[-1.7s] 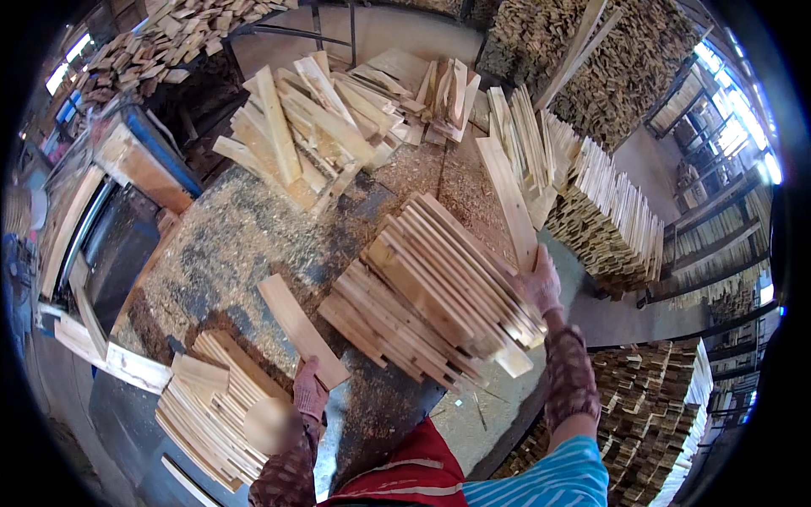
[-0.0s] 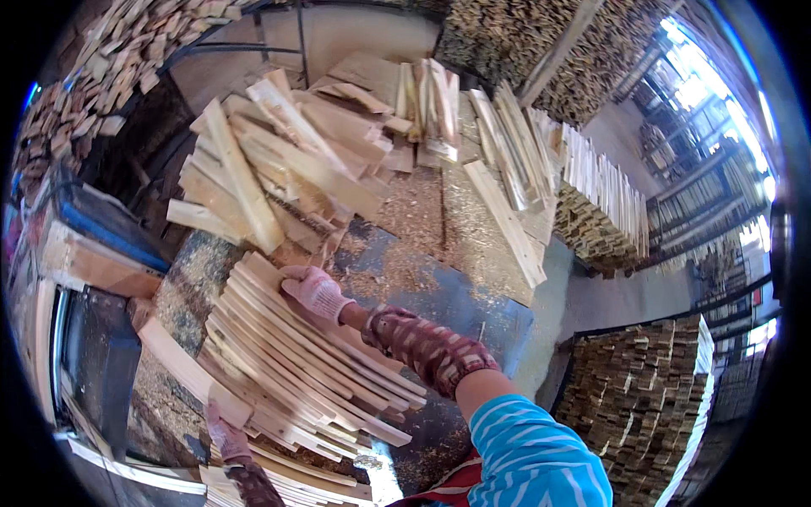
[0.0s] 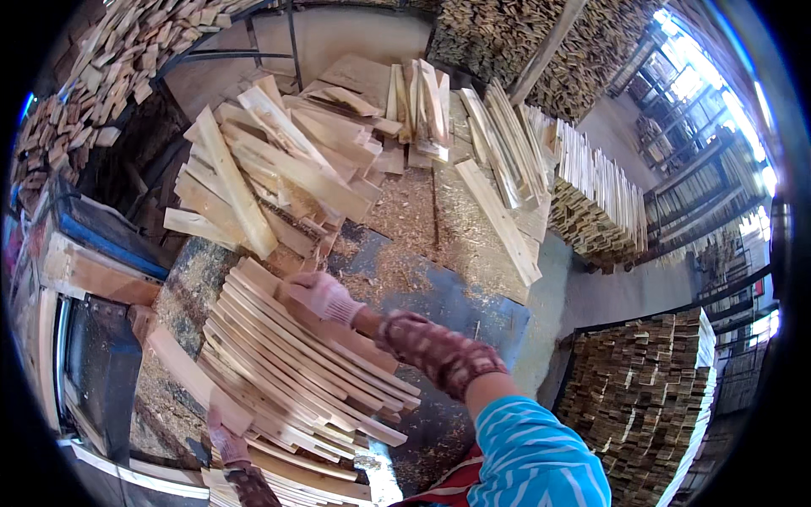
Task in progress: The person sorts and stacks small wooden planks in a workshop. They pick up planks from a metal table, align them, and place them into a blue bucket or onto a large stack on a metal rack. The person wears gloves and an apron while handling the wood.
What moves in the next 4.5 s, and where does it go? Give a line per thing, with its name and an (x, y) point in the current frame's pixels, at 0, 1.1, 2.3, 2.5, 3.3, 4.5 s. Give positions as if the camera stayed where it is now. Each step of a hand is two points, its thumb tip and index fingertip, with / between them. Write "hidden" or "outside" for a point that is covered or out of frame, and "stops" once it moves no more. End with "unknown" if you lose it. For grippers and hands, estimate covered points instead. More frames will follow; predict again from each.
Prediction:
pale short plank: (196, 378) (331, 455) outside outside outside outside
short plank with dark knot: (323, 319) (452, 380) outside outside outside outside
left hand: (211, 409)/(216, 397) (373, 498)/(363, 459) outside outside outside outside
right hand: (290, 286)/(287, 278) (484, 393)/(454, 409) outside outside outside outside

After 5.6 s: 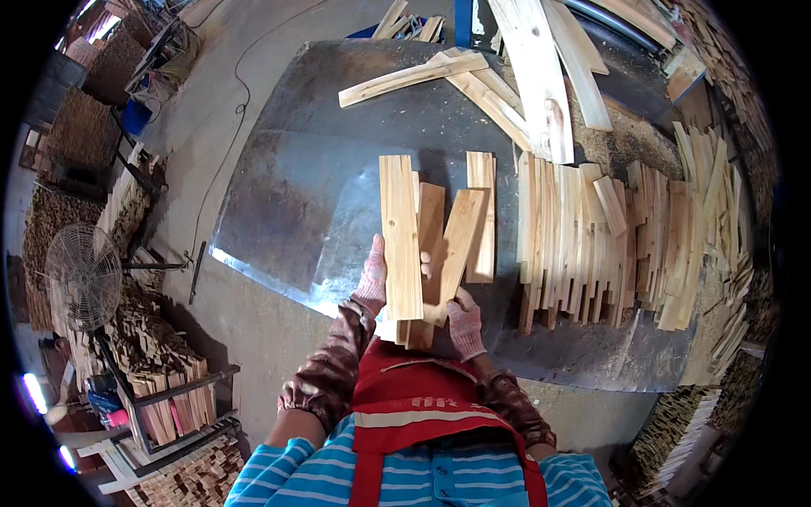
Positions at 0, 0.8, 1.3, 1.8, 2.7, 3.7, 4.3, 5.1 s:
pale grained short plank: (400, 237) (327, 246) (324, 233) (324, 233) (324, 233) (324, 233) hidden hidden
tan short plank: (457, 251) (439, 262) stops
small pale plank: (480, 215) (480, 215) (480, 215) (486, 196) (309, 236) (302, 244) hidden hidden
light short plank: hidden (487, 207) (410, 221) (411, 222) (421, 242) hidden hidden hidden
pale medium plank: hidden hidden hidden hidden (511, 209) (416, 214) (311, 252) (313, 232)
yellowish short plank: hidden hidden hidden hidden hidden (501, 217) (467, 239) (398, 217)
left hand: (373, 235)/(416, 240) (326, 257)/(327, 257) (413, 240)/(422, 234) (411, 229)/(418, 232) (311, 258)/(307, 257) (404, 202)/(434, 217) (310, 257)/(298, 249) (399, 240)/(413, 230)
right hand: (450, 301)/(446, 289) (494, 256)/(486, 250) (427, 263)/(446, 243) (468, 242)/(486, 232) (486, 271)/(517, 250) (486, 270)/(513, 249) (481, 296)/(468, 280) (482, 252)/(508, 228)

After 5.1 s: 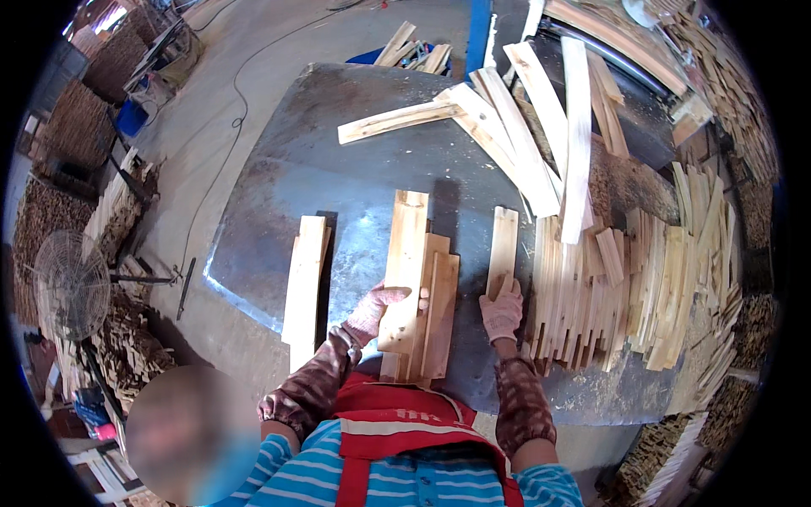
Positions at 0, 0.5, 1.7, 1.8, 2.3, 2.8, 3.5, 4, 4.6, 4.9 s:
yellowish short plank: (404, 270) (424, 297) hidden hidden hidden hidden hidden hidden hidden hidden
small knotted plank: (502, 253) (445, 302) hidden hidden hidden hidden hidden hidden hidden hidden
long pinkish plank: (575, 139) (575, 139) (501, 249) (471, 274) (460, 277) stops
long bark-edged plank: hidden hidden (598, 170) (598, 170) (598, 170) (554, 185) (363, 117) (366, 93) stops
long streaked plank: (397, 120) (397, 120) (397, 120) (397, 120) (397, 120) (397, 120) (397, 120) (396, 125) (448, 203) (474, 223)
pair of tan planks: hidden hidden hidden hidden (527, 267) (517, 277) (518, 277) (522, 291) (528, 283) (528, 283)
left hand: (405, 296)/(418, 283) (440, 320)/(434, 314) (491, 278)/(497, 259) (493, 302)/(500, 286) (483, 304)/(477, 290) (519, 240)/(493, 211) (355, 155)/(342, 138) (383, 145)/(384, 118) (450, 209)/(447, 212) (474, 258)/(476, 255)
right hand: (482, 300)/(509, 277) (457, 326)/(463, 307) (451, 346)/(474, 331) (430, 369)/(450, 351) (518, 325)/(541, 305) (489, 334)/(518, 308) (494, 330)/(528, 313) (493, 344)/(532, 326) (514, 321)/(539, 312) (466, 312)/(502, 288)

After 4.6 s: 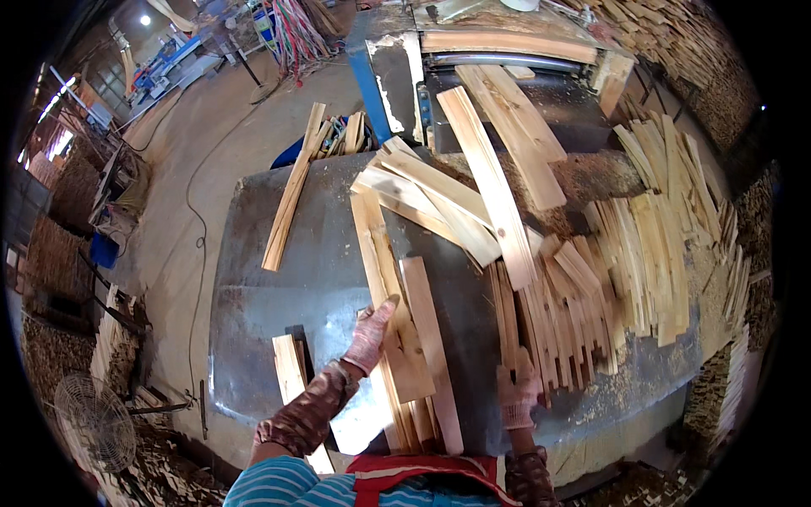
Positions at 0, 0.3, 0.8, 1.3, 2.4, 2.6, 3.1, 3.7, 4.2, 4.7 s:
long streaked plank: (390, 294) (420, 309) (625, 316) (683, 346) stops
pair of tan planks: (504, 319) (504, 319) (504, 319) (491, 328) (458, 375) (459, 360) (406, 372) (368, 353) (301, 382) (295, 390)
short golden plank: hidden hidden hidden hidden (495, 353) (479, 325) (455, 364) (457, 373) stops
smooth pale plank: hidden hidden hidden hidden hidden hidden hidden (476, 227) (473, 228) (453, 274)
left hand: (393, 301)/(395, 299) (429, 341)/(432, 334) (497, 356)/(497, 345) (501, 353)/(468, 335) (460, 403)/(460, 396) (465, 410)/(468, 397) (413, 410)/(412, 388) (383, 387)/(380, 369) (308, 421)/(304, 419) (428, 356)/(428, 335)
right hand: (498, 370)/(522, 351) (438, 388)/(467, 355) (570, 394)/(604, 380) (673, 363)/(688, 355) (508, 396)/(501, 387) (469, 377)/(474, 355) (472, 396)/(473, 388) (446, 366)/(457, 336) (502, 280)/(498, 251) (435, 378)/(448, 348)

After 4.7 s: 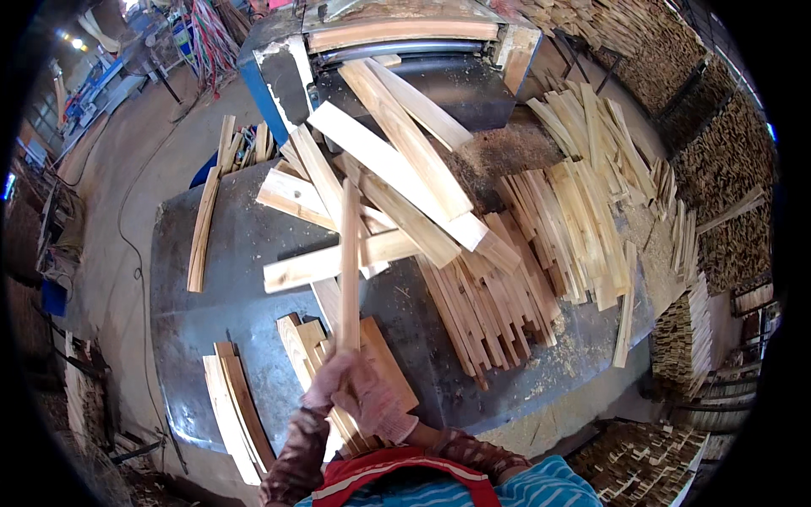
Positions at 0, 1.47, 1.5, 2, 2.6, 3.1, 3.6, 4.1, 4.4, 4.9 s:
smooth pale plank: (348, 273) (255, 408) (258, 402) (249, 408) stops
long light plank: hidden (393, 297) (400, 297) (353, 325) (218, 225) (224, 219) stops
long yellowish plank: (342, 259) (342, 259) (342, 259) (342, 259) (334, 265) (301, 284) (299, 304) (301, 332) (293, 332) (369, 332)
long pale plank: hidden (322, 205) (322, 205) (322, 205) (322, 205) (322, 205) (350, 274) (368, 335) (367, 348) (360, 344)
left hand: (346, 356)/(346, 334) (276, 443)/(271, 443) (275, 445)/(270, 445) (335, 400)/(331, 381) (203, 269)/(197, 258) (322, 295)/(326, 284) (306, 328)/(314, 321) (298, 338)/(306, 328) (291, 342)/(294, 328) (303, 357)/(290, 345)
right hand: (349, 377)/(353, 347) (431, 386)/(449, 352) (431, 385)/(449, 350) (371, 395)/(368, 392) (407, 253)/(398, 234) (338, 290)/(347, 270) (407, 348)/(410, 308) (395, 420)/(407, 380) (370, 380)/(375, 363) (409, 393)/(415, 376)

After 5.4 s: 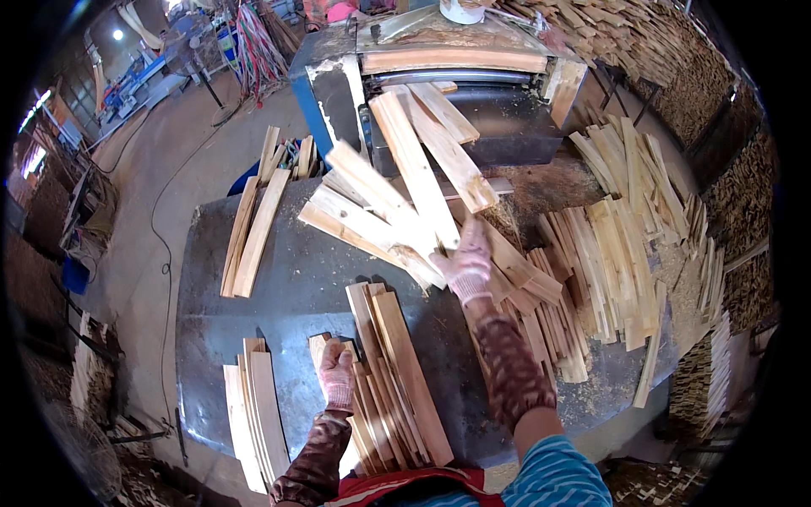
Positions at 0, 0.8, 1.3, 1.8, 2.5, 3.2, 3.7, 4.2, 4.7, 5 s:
long tan plank: (380, 196) (370, 258) (259, 271) (232, 242) stops
long whitish plank: (440, 150) (440, 150) (440, 150) (378, 206) (414, 334) (404, 385) (406, 382) hidden hidden hidden
long plank with large knot: hidden hidden hidden hidden hidden (372, 245) (372, 245) (370, 245) (367, 253) (375, 290)
long whitish plank: hidden hidden hidden hidden hidden (425, 178) (425, 178) (425, 178) (406, 204) (409, 324)
short brown plank: hidden hidden (466, 355) (466, 355) (466, 355) (466, 355) (466, 337) (483, 340) hidden hidden
left hand: (347, 352)/(338, 338) (376, 327)/(370, 318) (240, 268)/(248, 265) (395, 301)/(394, 297) (401, 359)/(402, 363) (417, 391)/(412, 390) (416, 312)/(410, 317) (403, 275)/(397, 276) (393, 295)/(395, 292) (386, 337)/(386, 326)
right hand: (437, 255)/(473, 216) (418, 314)/(435, 284) (418, 249)/(457, 218) (415, 294)/(441, 253) (403, 395)/(437, 356) (440, 403)/(456, 374) (470, 375)/(476, 351) (430, 389)/(437, 369) (426, 307)/(451, 266) (439, 387)/(439, 381)

